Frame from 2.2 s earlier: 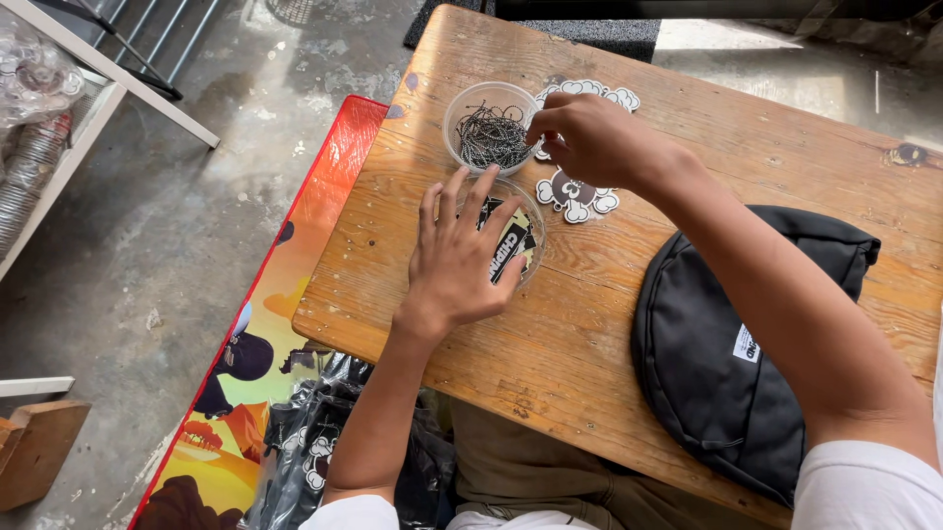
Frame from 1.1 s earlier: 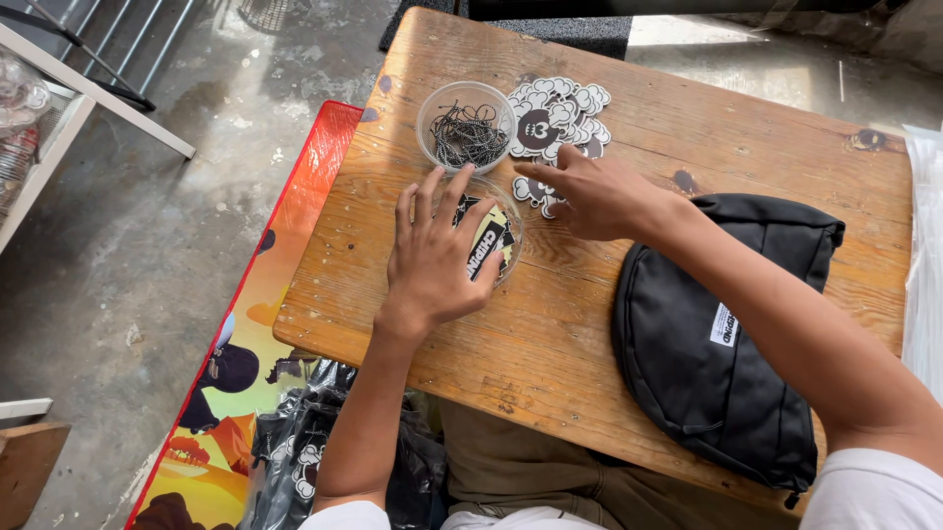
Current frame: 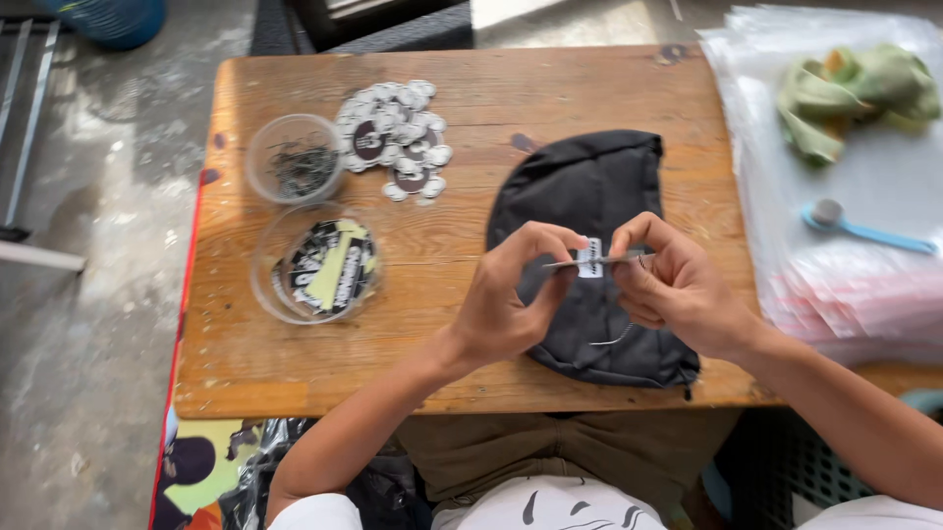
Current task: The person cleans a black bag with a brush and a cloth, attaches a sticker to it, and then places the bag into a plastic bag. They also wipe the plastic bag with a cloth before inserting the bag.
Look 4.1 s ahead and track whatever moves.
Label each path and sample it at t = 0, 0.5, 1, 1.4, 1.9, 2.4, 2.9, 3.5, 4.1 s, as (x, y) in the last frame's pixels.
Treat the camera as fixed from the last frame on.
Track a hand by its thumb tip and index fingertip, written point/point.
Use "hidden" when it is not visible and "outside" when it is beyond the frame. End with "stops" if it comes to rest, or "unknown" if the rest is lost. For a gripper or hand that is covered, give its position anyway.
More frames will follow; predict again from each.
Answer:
skull-and-crossbones sticker tag: (592, 262) (695, 278) (682, 287) (681, 286) (678, 282) (671, 291) (665, 318) (689, 312) (682, 315)
thin tag fastener string: (614, 336) hidden hidden hidden (680, 289) (683, 304) (681, 333) (696, 339) (705, 330)
left hand: (579, 274)/(572, 265) (658, 274)/(667, 261) (640, 286)/(650, 272) (643, 286)/(650, 273) (640, 288)/(648, 275) (632, 287)/(650, 276) (621, 319)/(635, 289) (685, 315)/(712, 314) (693, 330)/(694, 330)
right hand: (619, 265)/(611, 251) (710, 268)/(683, 256) (680, 296)/(672, 287) (682, 297)/(672, 293) (698, 292)/(683, 277) (704, 305)/(695, 301) (704, 340)/(700, 337) (708, 343)/(695, 339) (717, 333)/(718, 326)

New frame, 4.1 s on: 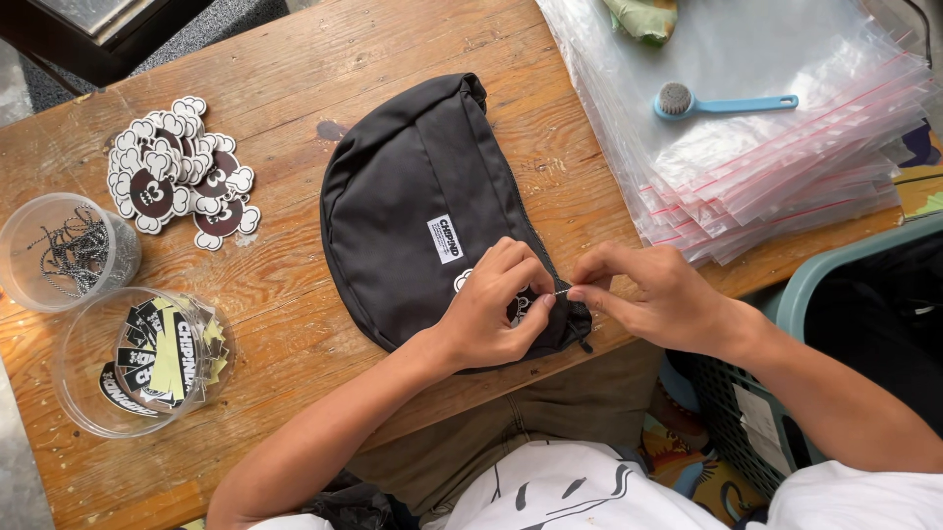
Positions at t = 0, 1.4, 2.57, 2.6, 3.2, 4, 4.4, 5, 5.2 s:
thin tag fastener string: (563, 291) hidden (572, 315) (573, 314) (569, 305) stops
left hand: (552, 295)/(552, 295) (563, 300)/(559, 292) (564, 307)/(565, 313) (563, 305)/(566, 312) (544, 300)/(545, 310) (553, 303)/(548, 310) (563, 306)/(560, 299) (555, 300)/(552, 306) (555, 301)/(549, 307)
right hand: (576, 289)/(573, 283) (570, 293)/(562, 292) (581, 308)/(588, 311) (583, 306)/(588, 311) (584, 293)/(581, 298) (577, 298)/(572, 301) (570, 292)/(569, 297) (569, 303)/(574, 298) (572, 304)/(573, 298)

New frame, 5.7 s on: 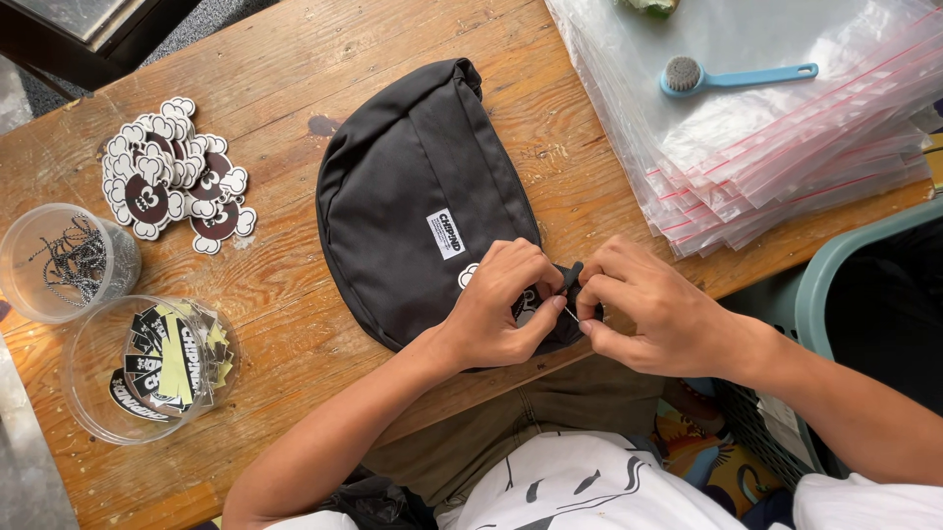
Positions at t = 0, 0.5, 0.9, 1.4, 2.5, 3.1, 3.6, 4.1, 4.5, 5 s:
black half-moon bag: (429, 205) (425, 208) (422, 213) (412, 217) (432, 204) stops
skull-and-crossbones sticker tag: (520, 302) (510, 304) (504, 304) (488, 304) (521, 296) stops
thin tag fastener string: (572, 314) (576, 310) (542, 306) hidden (570, 288) (571, 286) (568, 291) (567, 293) (567, 295) (564, 302)
left hand: (563, 295)/(557, 299) (537, 282)/(568, 275) (518, 281)/(560, 248) (512, 284)/(546, 236) (560, 284)/(564, 286) (564, 286)/(562, 289) (562, 285)/(557, 288) (560, 284)/(561, 290) (563, 288)/(559, 293) (558, 280)/(565, 287)
right hand: (582, 318)/(593, 320) (598, 314)/(610, 325) (557, 303)/(552, 299) (514, 289)/(525, 288) (584, 271)/(575, 257) (573, 278)/(563, 273) (572, 285)/(560, 285) (570, 286)/(564, 287) (573, 284)/(572, 290) (570, 283)/(572, 284)

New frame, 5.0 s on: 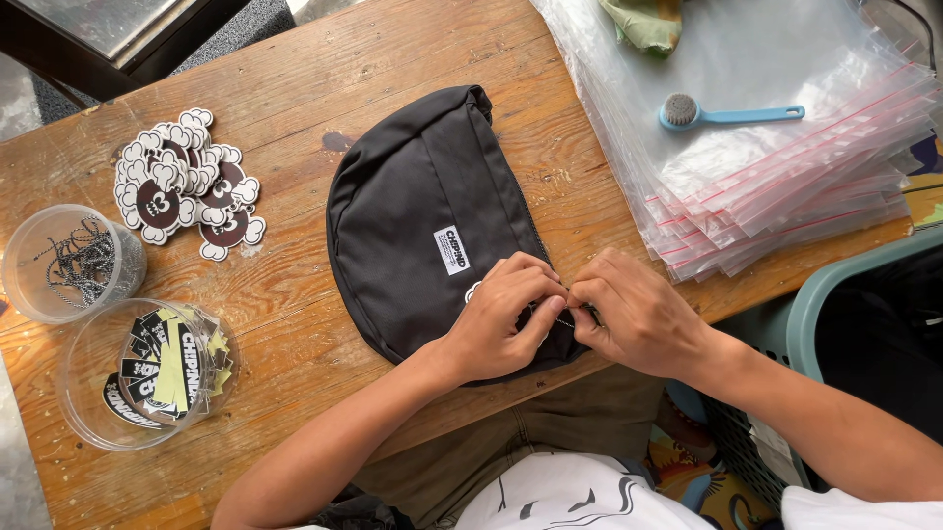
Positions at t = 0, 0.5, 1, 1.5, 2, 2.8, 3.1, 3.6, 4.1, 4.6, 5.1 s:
left hand: (561, 298)/(567, 306) (562, 303)/(565, 307) (556, 295)/(555, 307) (553, 303)/(542, 320) (562, 301)/(563, 308) (566, 306)/(561, 314) (558, 300)/(560, 309) (559, 303)/(556, 313) (558, 300)/(548, 311) (561, 304)/(563, 308) (555, 301)/(554, 310)
right hand: (572, 301)/(574, 303) (576, 299)/(577, 312) (577, 304)/(580, 311) (581, 299)/(581, 304) (578, 301)/(581, 319) (573, 304)/(580, 327) (575, 299)/(572, 306) stops

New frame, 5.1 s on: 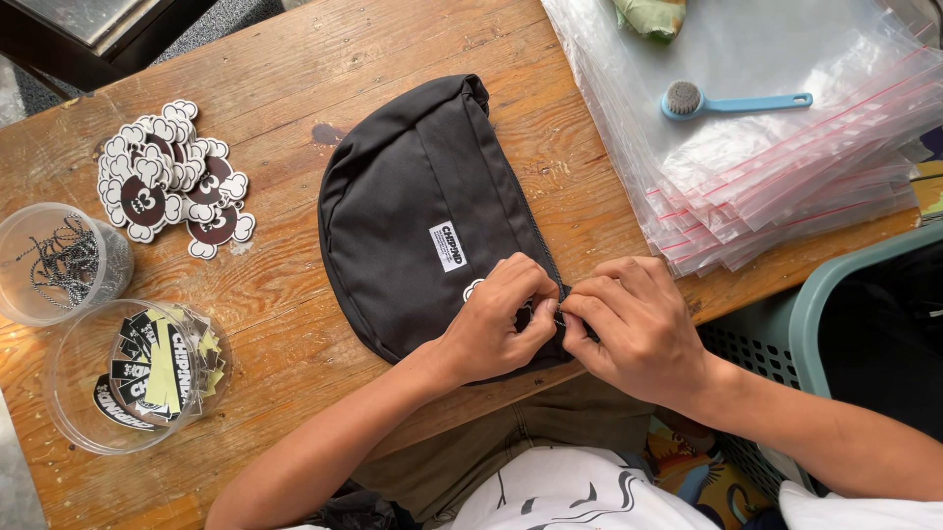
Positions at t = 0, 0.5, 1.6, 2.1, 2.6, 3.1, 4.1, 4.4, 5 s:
black half-moon bag: (432, 219) (432, 219) (432, 219) (434, 220) (434, 221) (442, 221) (832, 322) (927, 422) (812, 383)
skull-and-crossbones sticker tag: (519, 314) (519, 314) (518, 313) (517, 315) (527, 341) (495, 337) (766, 300) outside (819, 366)
thin tag fastener string: hidden hidden (560, 322) (563, 313) (559, 327) (559, 327) (728, 355) (913, 363) (895, 379)
left hand: (555, 298)/(553, 308) (555, 301)/(550, 313) (556, 300)/(549, 318) (551, 304)/(542, 319) (554, 322)/(558, 311) (531, 433)/(533, 357) (732, 289)/(747, 284) outside (883, 324)/(906, 313)
right hand: (574, 304)/(572, 311) (569, 299)/(571, 308) (573, 300)/(574, 306) (581, 296)/(581, 306) (570, 261)/(574, 255) (423, 124)/(404, 72) outside outside (935, 344)/outside

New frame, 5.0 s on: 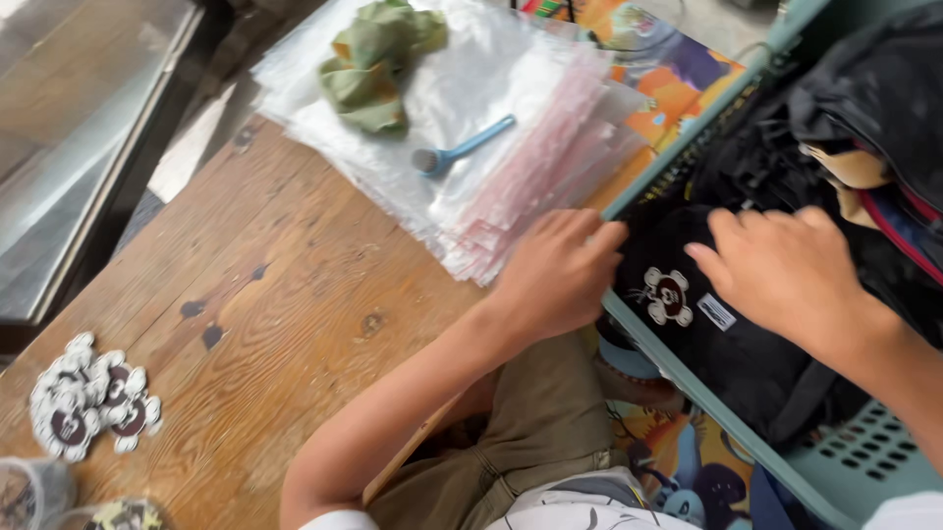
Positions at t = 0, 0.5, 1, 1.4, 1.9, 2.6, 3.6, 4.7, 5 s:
blue brush: (461, 149) (453, 154) (453, 146) (470, 108) (465, 125) stops
green cloth: (376, 62) (376, 62) (376, 62) (358, 134) (316, 249) (279, 260) (360, 453) (230, 235) (276, 322)
clear zip plastic bag: (442, 118) (442, 118) (435, 119) (410, 201) (313, 337) (295, 320) (306, 307) (301, 318) (293, 319)
left hand: (612, 257)/(613, 243) (443, 215)/(443, 199) (453, 195)/(452, 193) (343, 289)/(353, 292) (246, 441)/(255, 443) (212, 385)/(168, 351) (242, 373)/(190, 340) (291, 423)/(180, 369) (288, 417)/(173, 370)
right hand: (696, 246)/(736, 243) (478, 147)/(467, 133) (480, 140)/(484, 137) (497, 113)/(505, 114) (329, 289)/(324, 231) (226, 336)/(202, 305) (350, 487)/(324, 507) (180, 258)/(180, 251) (230, 342)/(195, 336)

